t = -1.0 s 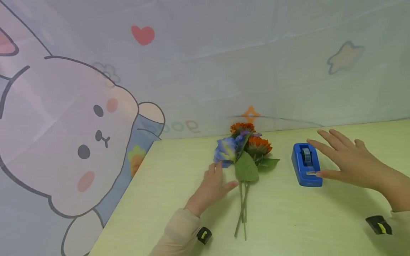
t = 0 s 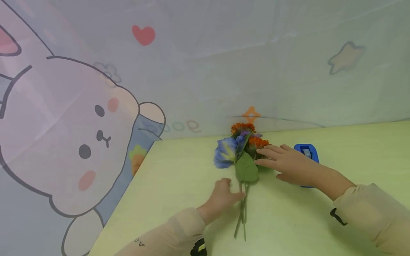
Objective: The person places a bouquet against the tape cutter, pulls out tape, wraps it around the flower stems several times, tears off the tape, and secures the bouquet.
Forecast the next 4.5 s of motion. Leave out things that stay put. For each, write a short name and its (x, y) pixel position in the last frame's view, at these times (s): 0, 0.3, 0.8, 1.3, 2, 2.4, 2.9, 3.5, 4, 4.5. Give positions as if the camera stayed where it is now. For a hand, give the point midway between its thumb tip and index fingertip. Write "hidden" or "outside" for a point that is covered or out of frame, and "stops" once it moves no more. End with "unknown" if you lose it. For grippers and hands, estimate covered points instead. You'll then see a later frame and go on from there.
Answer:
bouquet of artificial flowers: (245, 161) (245, 161) (245, 161) (243, 159) (243, 158) (243, 158) (243, 157) (244, 156) (249, 153) (255, 152)
left hand: (241, 183) (245, 188) (247, 187) (249, 192) (244, 191) (246, 183) (247, 184) (244, 187) (243, 188) (241, 189)
right hand: (268, 167) (255, 169) (243, 176) (243, 178) (242, 179) (242, 178) (243, 176) (242, 176) (248, 174) (248, 172)

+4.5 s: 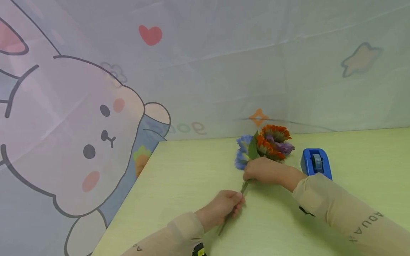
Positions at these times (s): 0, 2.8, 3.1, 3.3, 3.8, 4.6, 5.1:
bouquet of artificial flowers: (261, 155) (390, 168) (395, 173) (395, 180) (394, 192) stops
left hand: (246, 193) (313, 194) (316, 197) (315, 201) (314, 205) (308, 207) (307, 206)
right hand: (253, 176) (346, 186) (348, 191) (348, 196) (345, 204) (344, 205) (342, 204)

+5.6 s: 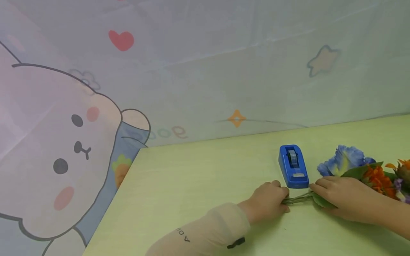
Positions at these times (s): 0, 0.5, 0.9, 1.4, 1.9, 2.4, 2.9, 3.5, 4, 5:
left hand: (285, 200) (287, 199) (288, 193) (277, 168) (277, 151) (282, 153) stops
right hand: (314, 197) (316, 198) (321, 199) (323, 194) (305, 162) (299, 159) (296, 163) (293, 162) (293, 157) (300, 174)

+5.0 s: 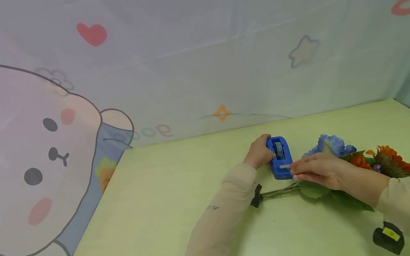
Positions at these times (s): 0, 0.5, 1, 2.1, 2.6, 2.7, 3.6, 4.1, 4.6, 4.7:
left hand: (271, 144) (271, 144) (272, 144) (266, 147) (278, 185) (280, 190) stops
right hand: (287, 166) (291, 174) (295, 182) (302, 185) (298, 177) (298, 179) (292, 186) stops

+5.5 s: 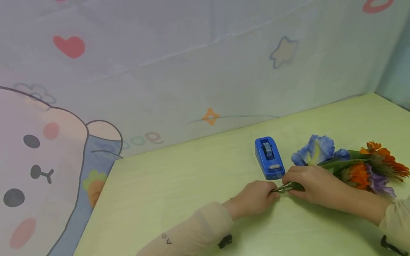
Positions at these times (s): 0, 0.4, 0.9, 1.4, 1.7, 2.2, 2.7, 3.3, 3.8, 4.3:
bouquet of artificial flowers: (336, 167) (335, 167) (336, 165) (337, 166) (338, 166) (338, 166) (341, 168) (344, 168) (343, 164) (342, 160)

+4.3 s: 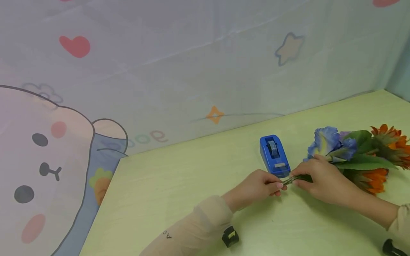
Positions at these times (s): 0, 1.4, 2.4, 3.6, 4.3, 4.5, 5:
bouquet of artificial flowers: (348, 159) (345, 149) (345, 153) (363, 168) stops
right hand: (290, 177) (284, 170) (284, 173) (288, 180) (285, 169) (288, 171) (290, 176)

